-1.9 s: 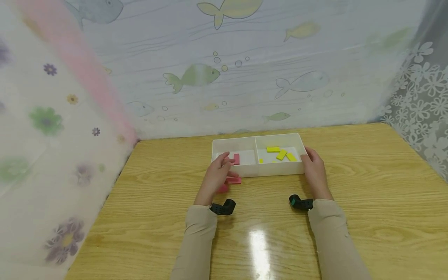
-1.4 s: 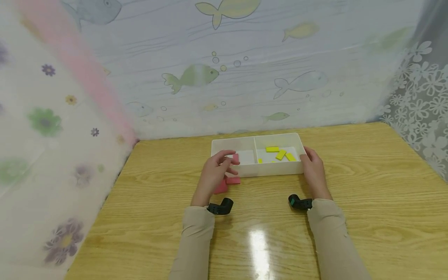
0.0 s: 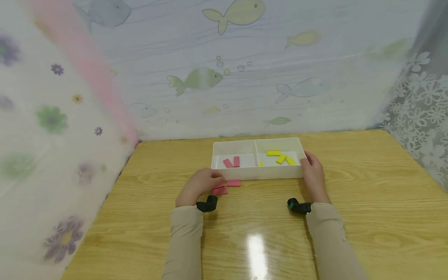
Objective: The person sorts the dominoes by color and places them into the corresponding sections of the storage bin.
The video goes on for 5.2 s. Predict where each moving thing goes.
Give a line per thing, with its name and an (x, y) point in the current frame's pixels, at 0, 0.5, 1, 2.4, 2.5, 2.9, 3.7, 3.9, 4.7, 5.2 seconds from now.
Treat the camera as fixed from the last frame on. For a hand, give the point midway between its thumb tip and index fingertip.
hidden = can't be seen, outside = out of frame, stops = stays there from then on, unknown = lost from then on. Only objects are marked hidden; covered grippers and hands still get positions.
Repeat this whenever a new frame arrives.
pink domino: (219, 187) (223, 188) (227, 181) (215, 165) (216, 169) (216, 168) (223, 170) (224, 169) (228, 163) (230, 155)
pink domino: (221, 192) (227, 194) (230, 191) (223, 176) stops
left hand: (222, 182) (226, 182) (228, 182) (217, 162) (217, 163) (217, 163) (221, 164) (223, 165) (226, 157) (226, 156)
right hand: (302, 153) (300, 154) (298, 151) (287, 141) (287, 141) (287, 142) (292, 146) (293, 147) (290, 149) (290, 149)

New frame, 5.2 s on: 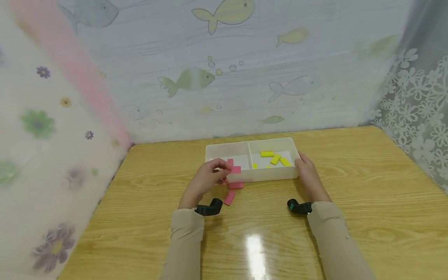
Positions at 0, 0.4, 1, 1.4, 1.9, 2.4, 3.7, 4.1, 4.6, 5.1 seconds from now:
pink domino: (234, 170) (234, 166) (232, 165) (233, 163) (232, 160) (236, 163) (238, 166) (243, 168) stops
left hand: (228, 171) (229, 168) (227, 165) (226, 164) (227, 163) (232, 165) (236, 163) (235, 162) (236, 164) (240, 173)

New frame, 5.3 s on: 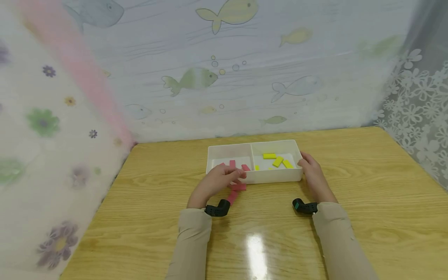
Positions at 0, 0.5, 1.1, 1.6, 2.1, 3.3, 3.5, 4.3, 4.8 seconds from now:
pink domino: (239, 187) (239, 187) (247, 195) (252, 195) (258, 197) (256, 190) stops
left hand: (242, 176) (242, 180) (247, 185) (253, 192) (257, 196) (255, 191) (254, 190) (254, 185) (253, 186)

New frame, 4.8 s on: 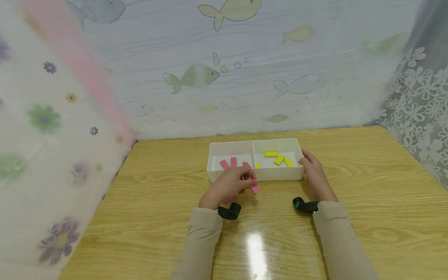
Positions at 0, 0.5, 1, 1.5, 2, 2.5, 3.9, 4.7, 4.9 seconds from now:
pink domino: (254, 187) (254, 184) (250, 173) (243, 163) (232, 158) (221, 153) (216, 158) hidden hidden
left hand: (254, 184) (250, 179) (247, 171) (239, 164) (230, 160) (219, 157) (215, 156) stops

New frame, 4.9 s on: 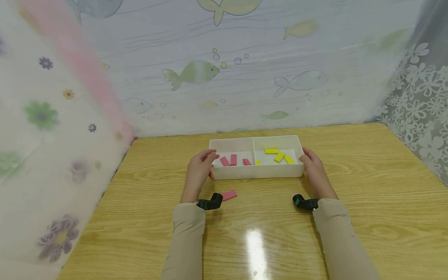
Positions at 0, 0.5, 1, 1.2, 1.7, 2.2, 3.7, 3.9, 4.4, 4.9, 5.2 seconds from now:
pink domino: (230, 195) (230, 195) (230, 195) (230, 195) (230, 195) (234, 195) (245, 189) (247, 182) stops
left hand: (214, 151) (220, 156) (230, 172) (230, 178) (229, 184) (238, 189) (243, 189) (245, 185) (250, 180) stops

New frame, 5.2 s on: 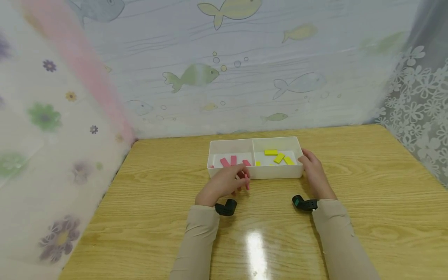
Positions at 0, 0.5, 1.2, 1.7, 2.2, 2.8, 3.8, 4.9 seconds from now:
pink domino: (247, 183) (246, 185) (248, 182) (249, 173) (248, 165) (240, 162) (228, 155) (216, 154)
left hand: (247, 181) (245, 182) (245, 180) (245, 175) (244, 170) (238, 165) (226, 159) (216, 156)

